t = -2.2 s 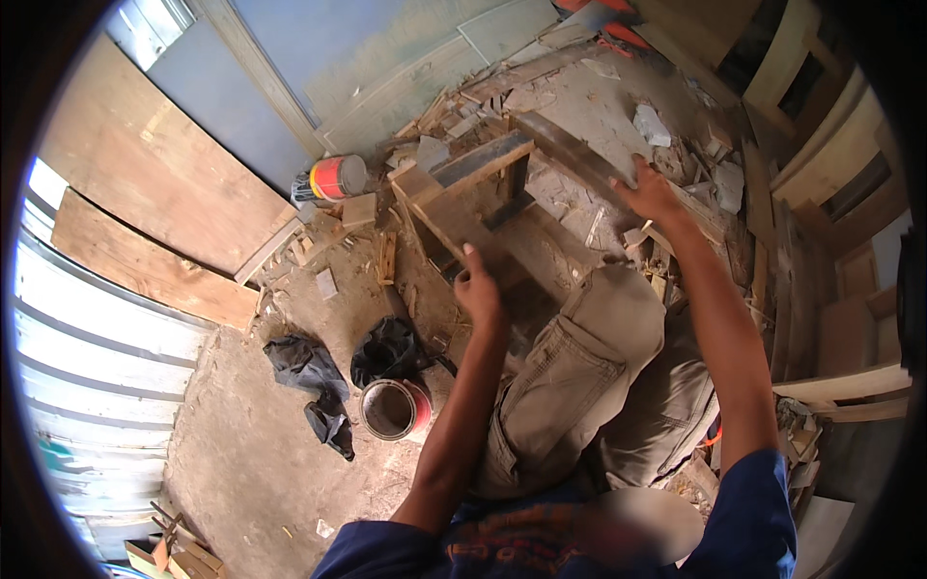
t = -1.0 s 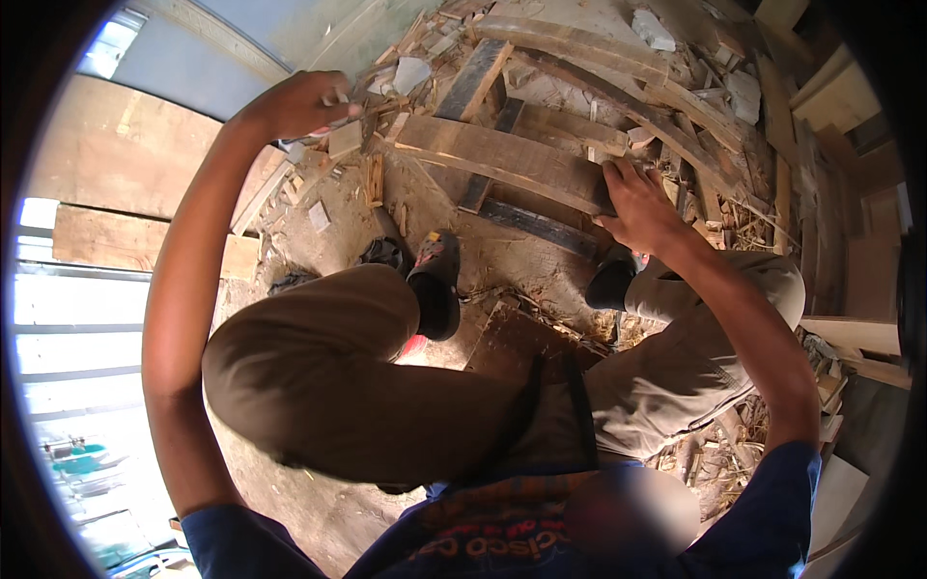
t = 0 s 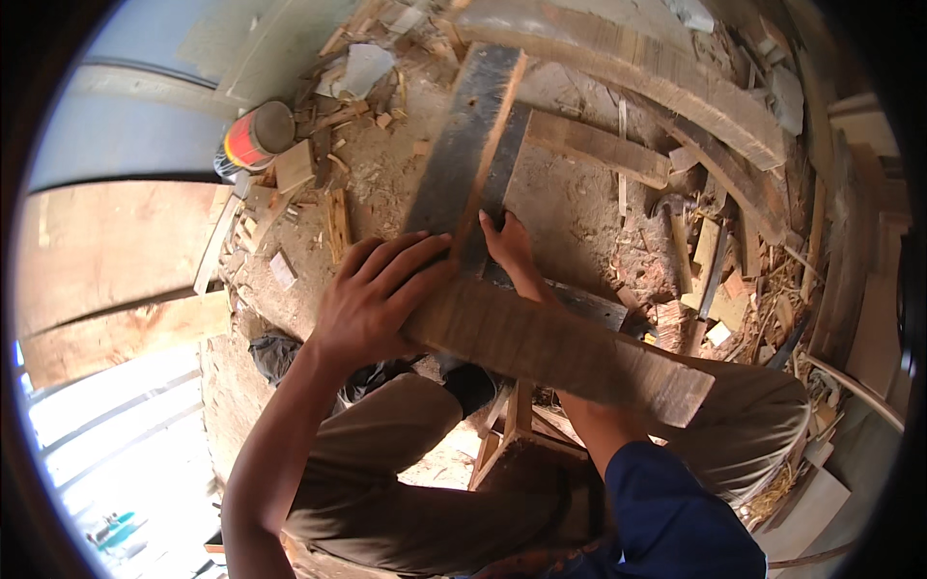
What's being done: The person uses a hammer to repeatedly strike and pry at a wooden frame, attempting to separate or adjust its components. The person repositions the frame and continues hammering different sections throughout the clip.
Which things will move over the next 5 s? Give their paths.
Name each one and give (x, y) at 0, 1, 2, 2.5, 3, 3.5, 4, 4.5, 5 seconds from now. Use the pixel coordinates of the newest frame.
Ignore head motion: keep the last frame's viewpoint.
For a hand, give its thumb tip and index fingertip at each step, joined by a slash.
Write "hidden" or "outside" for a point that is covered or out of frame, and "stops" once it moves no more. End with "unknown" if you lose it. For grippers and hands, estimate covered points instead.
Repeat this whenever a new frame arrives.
wooden chair frame: (565, 217) (546, 247) (523, 247) (518, 232) (516, 206) (522, 209) (520, 200) (554, 211) (558, 242)
left hand: (426, 333)/(451, 261) (374, 256)/(410, 242) (429, 268)/(441, 256) (438, 286)/(430, 264) (357, 357)/(356, 354) (363, 346)/(366, 343) (367, 352)/(370, 352) (374, 354)/(369, 349) (497, 291)/(502, 277)
right hand: (475, 215)/(498, 220) (483, 268)/(501, 246) (480, 286)/(487, 250) (475, 282)/(490, 240) (478, 282)/(491, 238) (477, 277)/(491, 236) (480, 276)/(495, 234) (511, 285)/(528, 248) (670, 255)/(700, 249)

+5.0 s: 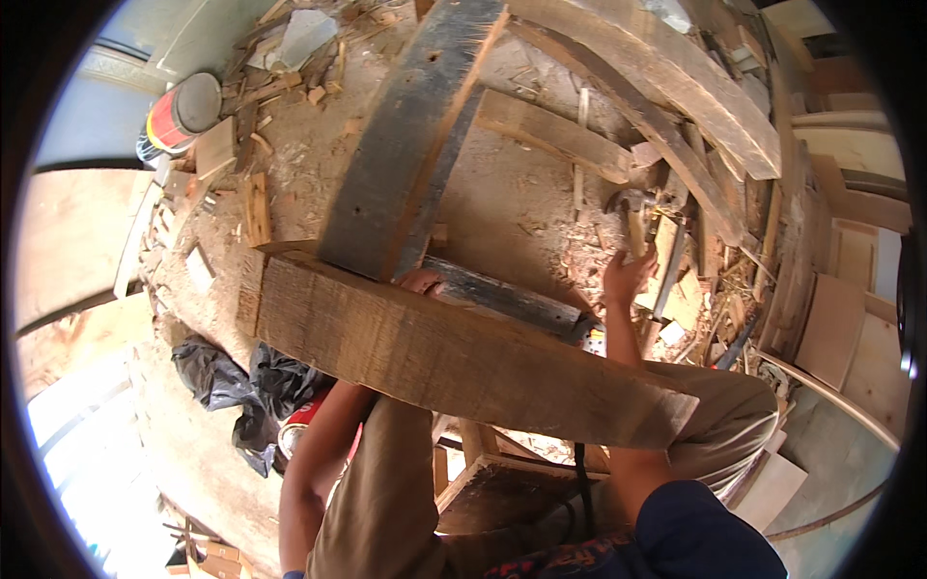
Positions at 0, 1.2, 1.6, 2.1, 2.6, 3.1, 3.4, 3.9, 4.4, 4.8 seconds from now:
wooden chair frame: (507, 239) (446, 245) (446, 245) (446, 245) (446, 245) (446, 245) (446, 245) (456, 223) (462, 215) (461, 212)
claw hammer with wooden handle: (633, 224) (497, 348) (495, 342) (473, 349) (455, 329) (443, 305) (447, 303) (476, 303) (459, 304) (441, 316)
left hand: (430, 292)/(436, 275) (395, 281)/(390, 271) (395, 283)/(389, 270) (398, 280)/(394, 268) (398, 279)/(396, 267) (401, 281)/(398, 271) (404, 280)/(395, 270) (424, 274)/(351, 249) (419, 276)/(364, 249) (420, 278)/(363, 250)
right hand: (621, 249)/(654, 244) (492, 387)/(503, 379) (491, 376)/(504, 369) (473, 381)/(483, 372) (454, 363)/(469, 349) (445, 333)/(459, 321) (454, 333)/(467, 323) (476, 339)/(486, 331) (457, 333)/(469, 325) (436, 341)/(439, 324)

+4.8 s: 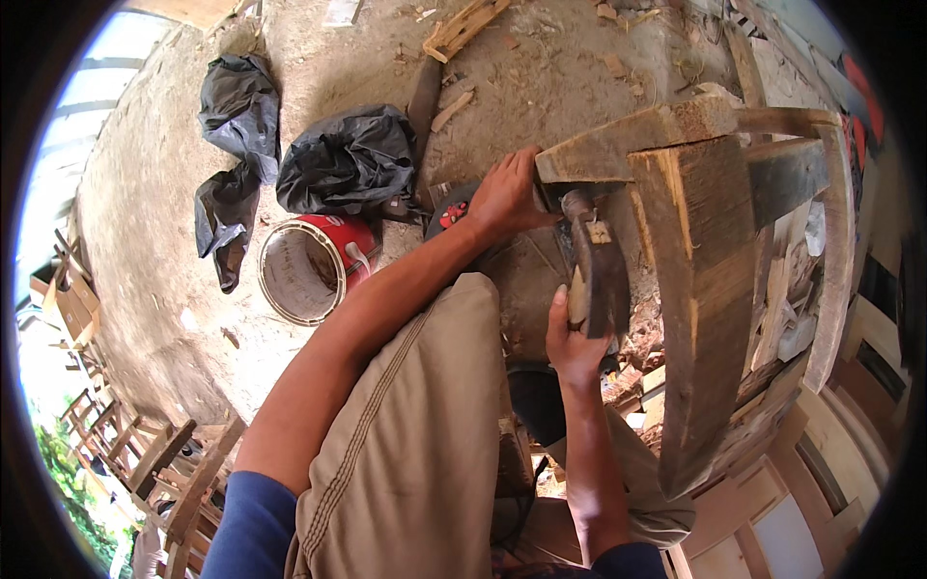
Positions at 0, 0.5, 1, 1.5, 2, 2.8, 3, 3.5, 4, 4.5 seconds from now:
claw hammer with wooden handle: (587, 272) (574, 277) (584, 270) (588, 265) (586, 267) (576, 254) (594, 263) (593, 268) (593, 263) (598, 257)
right hand: (560, 286)/(575, 276) (545, 305)/(566, 289) (561, 298)/(575, 287) (565, 291)/(576, 288) (565, 296)/(577, 286) (562, 284)/(575, 272) (570, 281)/(589, 265) (569, 296)/(579, 289) (571, 287)/(582, 281) (573, 280)/(584, 271)

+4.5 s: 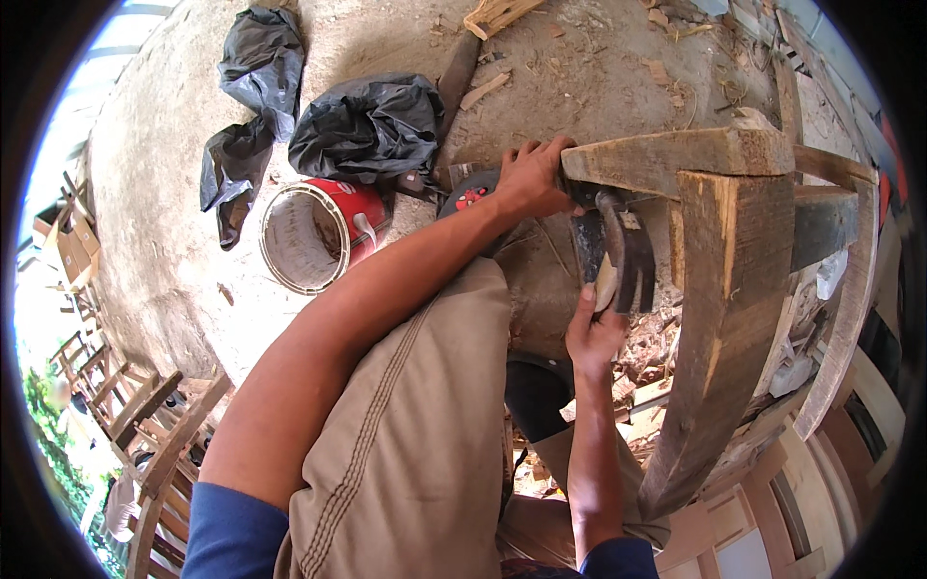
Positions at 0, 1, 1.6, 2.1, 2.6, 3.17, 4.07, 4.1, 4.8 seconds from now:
claw hammer with wooden handle: (611, 263) (611, 273) (620, 286) (611, 266) (627, 290) (614, 276) (606, 264) (611, 282) (580, 272)
left hand: (575, 213)/(572, 146) (574, 214)/(573, 149) (575, 215)/(575, 149) (575, 215)/(575, 148) (570, 203)/(576, 144) (704, 45)/(719, 129) (702, 56)/(719, 141) (702, 58)/(720, 144) (695, 49)/(711, 121)
right hand: (582, 283)/(595, 275) (583, 283)/(600, 268) (584, 287)/(595, 285) (581, 289)/(599, 279) (596, 309)/(598, 307) (579, 302)/(590, 289) (579, 300)/(581, 298) (589, 304)/(580, 308) (594, 278)/(563, 280)

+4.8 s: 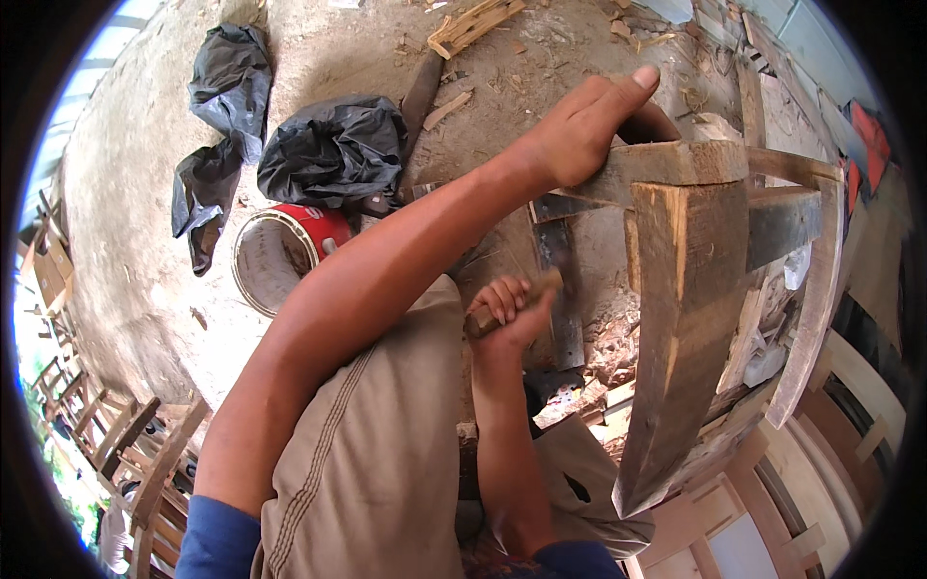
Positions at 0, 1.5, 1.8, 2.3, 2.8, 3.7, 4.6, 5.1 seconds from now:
wooden chair frame: (692, 261) (697, 256) (700, 254) (690, 249) (666, 277) (675, 268) (672, 260) (693, 264)
claw hammer with wooden handle: (543, 284) (588, 284) (617, 266) (624, 260) (602, 267) (556, 283) (521, 303) (592, 229)
left hand: (650, 69)/(667, 135) (650, 76)/(668, 140) (650, 70)/(667, 131) (623, 67)/(652, 121) (533, 139)/(555, 131) (584, 151)/(596, 123) (546, 112)/(555, 130) (522, 157)/(528, 184)
right hand: (557, 289)/(527, 293) (579, 303)/(558, 313) (621, 272)/(596, 278) (632, 276)/(616, 276) (587, 309)/(583, 315) (551, 315)/(570, 310) (528, 329)/(543, 325) (611, 211)/(600, 212)

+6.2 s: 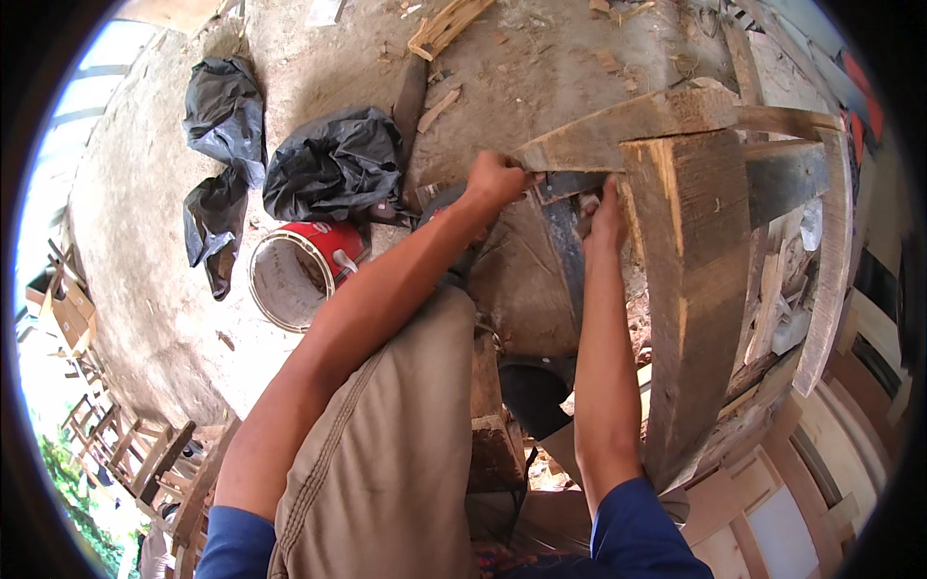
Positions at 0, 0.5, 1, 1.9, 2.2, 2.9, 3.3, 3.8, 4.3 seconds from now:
wooden chair frame: (695, 232) (694, 221) (705, 230) (716, 226) (712, 227) (718, 225) (710, 227) (685, 211) (686, 213)
claw hammer with wooden handle: (588, 211) (558, 243) (567, 234) (579, 260) (576, 289) (574, 263) (563, 260) (558, 259) (514, 293)
left hand: (538, 175)/(527, 181) (533, 176)/(521, 180) (535, 177)/(523, 180) (536, 174)/(522, 177) (532, 177)/(519, 182) (534, 176)/(521, 177) (523, 164)/(511, 163) (636, 26)/(680, 94) (632, 30)/(675, 97)
right hand: (613, 179)/(596, 194) (534, 271)/(541, 276) (543, 261)/(549, 266) (555, 280)/(558, 281) (548, 286)/(551, 280) (558, 275)/(561, 277) (551, 295)/(552, 295) (541, 288)/(549, 279) (516, 296)/(538, 281)

